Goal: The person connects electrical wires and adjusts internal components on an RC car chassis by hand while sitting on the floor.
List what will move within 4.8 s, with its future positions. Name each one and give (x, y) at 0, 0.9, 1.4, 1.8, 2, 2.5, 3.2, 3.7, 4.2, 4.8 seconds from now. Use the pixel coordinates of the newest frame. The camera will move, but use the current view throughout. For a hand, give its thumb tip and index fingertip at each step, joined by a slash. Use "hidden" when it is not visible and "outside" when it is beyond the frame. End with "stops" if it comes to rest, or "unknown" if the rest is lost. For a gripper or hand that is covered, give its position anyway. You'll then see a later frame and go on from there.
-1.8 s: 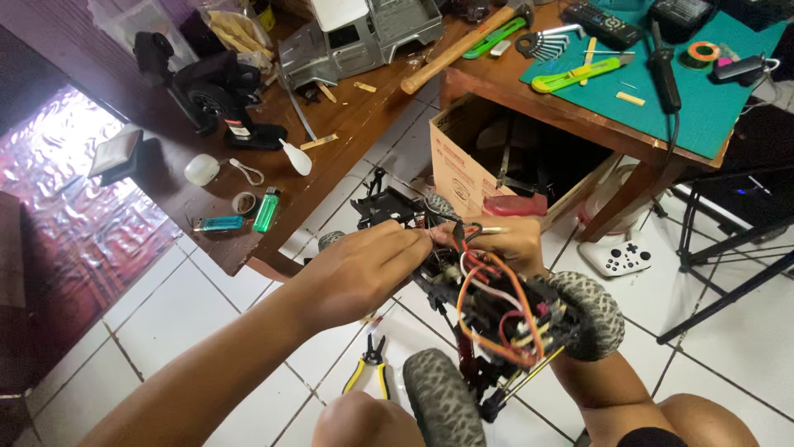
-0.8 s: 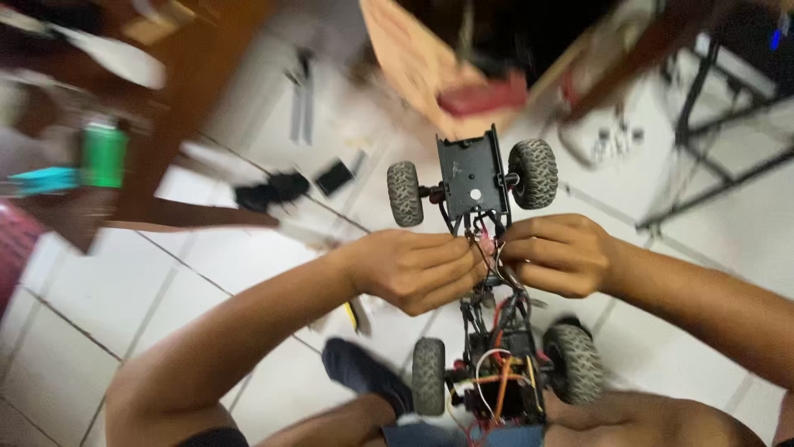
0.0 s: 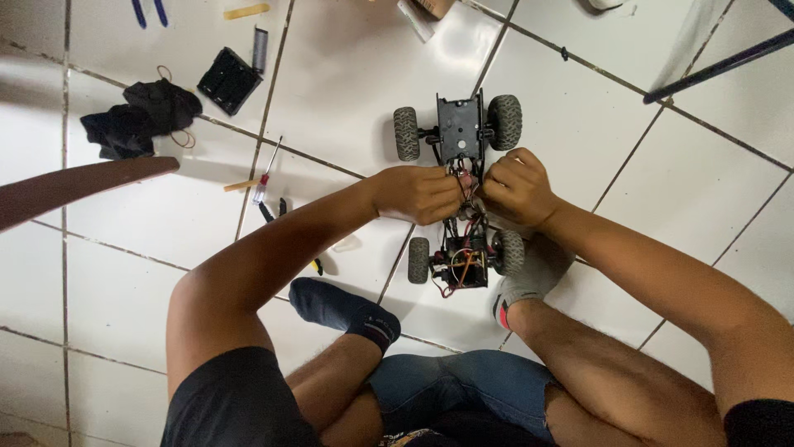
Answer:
left hand: (452, 200)/(457, 191) (438, 195)/(441, 190) (438, 195)/(440, 191) (421, 212)/(418, 208) (435, 216)/(428, 199) (446, 216)/(437, 207) (443, 210)/(442, 208) (446, 210)/(433, 194) (451, 195)/(444, 199) (451, 195)/(444, 199)
right hand: (482, 196)/(491, 189) (472, 195)/(455, 180) (464, 204)/(451, 196) (462, 205)/(448, 191) (460, 204)/(447, 190) (459, 203)/(457, 200) (458, 203)/(457, 197) (456, 204)/(460, 195) (453, 200)/(456, 198) (463, 195)/(456, 191)

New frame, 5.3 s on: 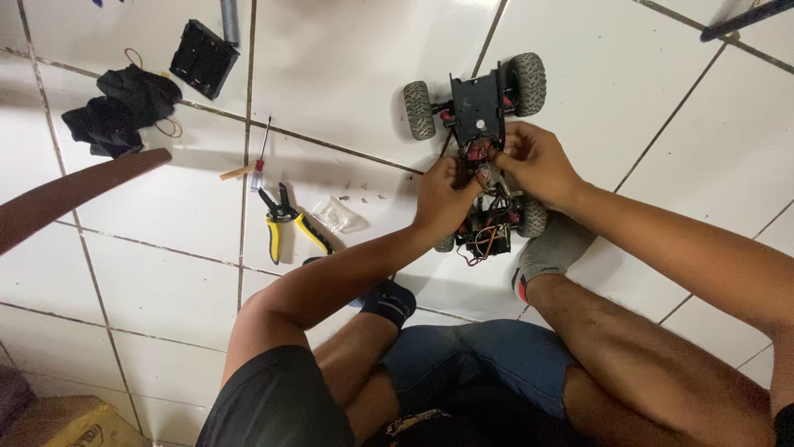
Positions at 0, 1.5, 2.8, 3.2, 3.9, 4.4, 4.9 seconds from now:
right hand: (493, 157)/(489, 137) (501, 170)/(481, 140) (507, 150)/(508, 147) (503, 161)/(497, 145) (508, 155)/(507, 149) (507, 150)/(525, 146) (529, 158)/(522, 141)

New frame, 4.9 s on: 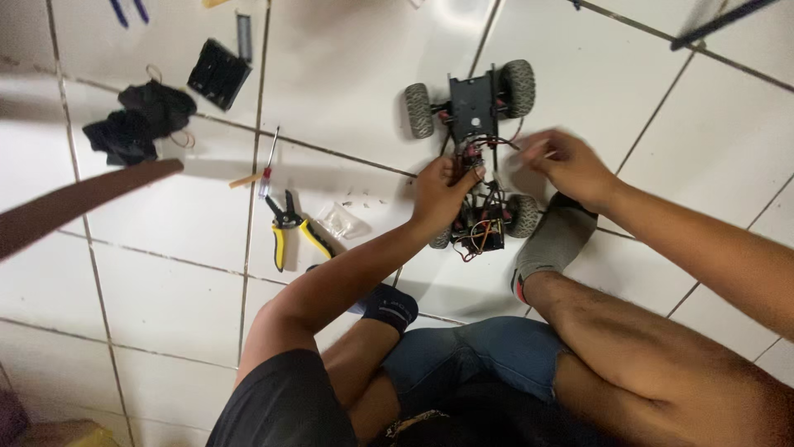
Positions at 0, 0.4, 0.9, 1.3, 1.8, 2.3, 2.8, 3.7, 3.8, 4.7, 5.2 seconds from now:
left hand: (481, 172)/(465, 176) (482, 171)/(466, 172) (474, 177)/(468, 172) (469, 170)/(469, 173) (472, 173)/(469, 172) (473, 173)/(469, 171) (474, 171)/(471, 169) (470, 170)/(466, 167) (469, 169)/(466, 166) (465, 169)/(460, 165) (235, 166)/(224, 157)
right hand: (526, 159)/(519, 144) (497, 172)/(482, 165) (490, 170)/(483, 165) (490, 173)/(481, 166) (490, 174)/(484, 168) (491, 172)/(481, 164) (492, 170)/(485, 167) (489, 168)/(483, 168) (488, 167)/(487, 173) (488, 168)/(494, 172) (483, 168)/(494, 172)

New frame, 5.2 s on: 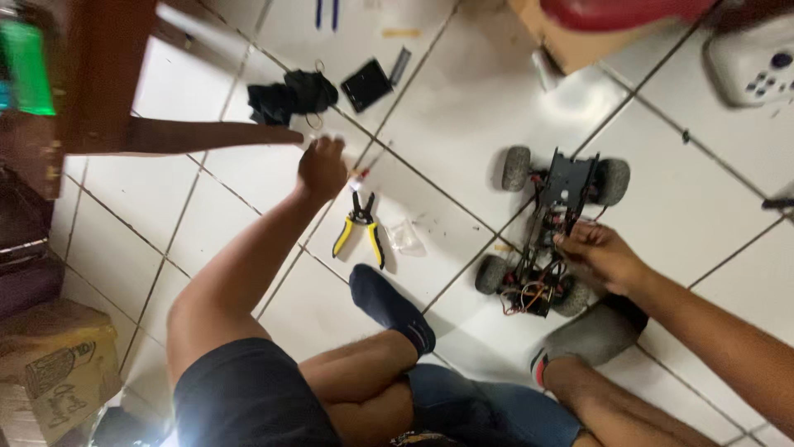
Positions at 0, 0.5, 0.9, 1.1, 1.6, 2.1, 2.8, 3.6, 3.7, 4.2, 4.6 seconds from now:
black RC car chassis with wheels and wires: (552, 233) (550, 232) (546, 226) (541, 219) (547, 218) stops
long wooden popsicle stick: (399, 32) (399, 32) (420, 95) (430, 126) (540, 228) stops
left hand: (341, 166)/(336, 156) (367, 93)/(363, 86) (393, 32)/(389, 24) (448, 131)/(451, 131) (524, 227)/(526, 222) (540, 227)/(528, 223) (539, 229)/(527, 214) (538, 230)/(538, 226) stops
right hand: (561, 240)/(571, 247) (556, 236)/(561, 242) (556, 231)/(561, 234) (549, 226)/(548, 224) (556, 225)/(549, 221) (556, 229)/(550, 226) (554, 234)/(552, 231) (553, 234)/(549, 227) (553, 234)/(548, 228) (555, 237)/(551, 230) (556, 237)/(554, 235)

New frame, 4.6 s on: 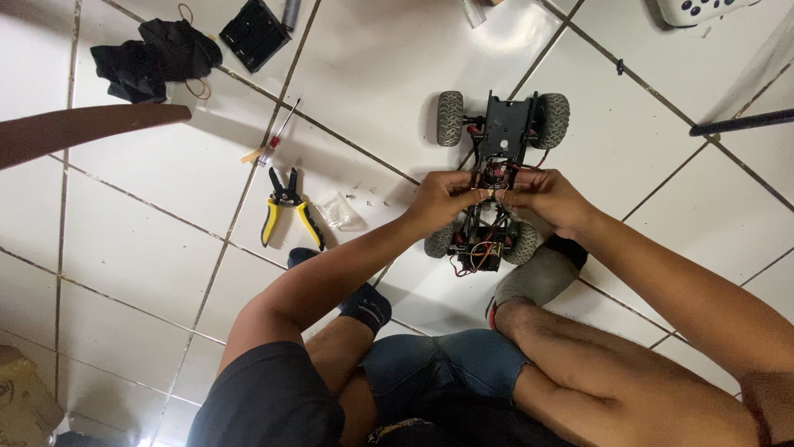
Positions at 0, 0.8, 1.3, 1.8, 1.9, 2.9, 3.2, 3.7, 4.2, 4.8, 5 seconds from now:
right hand: (503, 195)/(501, 193) (498, 195)/(490, 184) (499, 194)/(491, 183) (498, 195)/(490, 185) (498, 194)/(490, 185) (504, 194)/(497, 182) (505, 196)/(497, 182) (505, 185)/(497, 177) (504, 185)/(499, 186) stops

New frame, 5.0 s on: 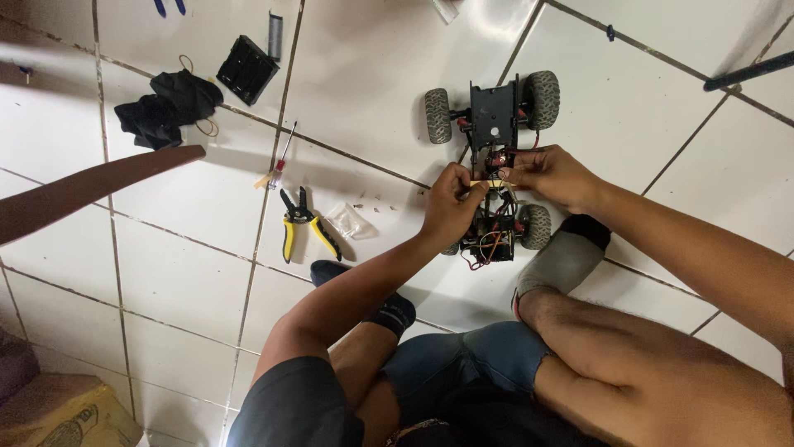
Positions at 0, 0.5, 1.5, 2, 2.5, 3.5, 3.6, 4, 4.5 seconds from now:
black RC car chassis with wheels and wires: (495, 170) (495, 171) (496, 174) (496, 174) (495, 171) (494, 170) (494, 170) (495, 170) (538, 165)
long wooden popsicle stick: (493, 184) (490, 183) (489, 185) (489, 185) (488, 182) (487, 181) (488, 180) (488, 182) (518, 189)
left hand: (484, 185)/(470, 186) (485, 185)/(470, 187) (486, 187)/(486, 177) (485, 188)/(488, 174) (486, 185)/(486, 169) (485, 182)/(486, 172) (485, 183)/(486, 173) (485, 184)/(487, 173) (508, 197)/(509, 186)
right hand: (505, 174)/(499, 175) (503, 183)/(495, 174) (504, 187)/(506, 189) (503, 187)/(500, 181) (501, 182)/(517, 192) (499, 181)/(501, 183) (501, 181)/(498, 180) (503, 182)/(513, 189) (538, 187)/(538, 172)

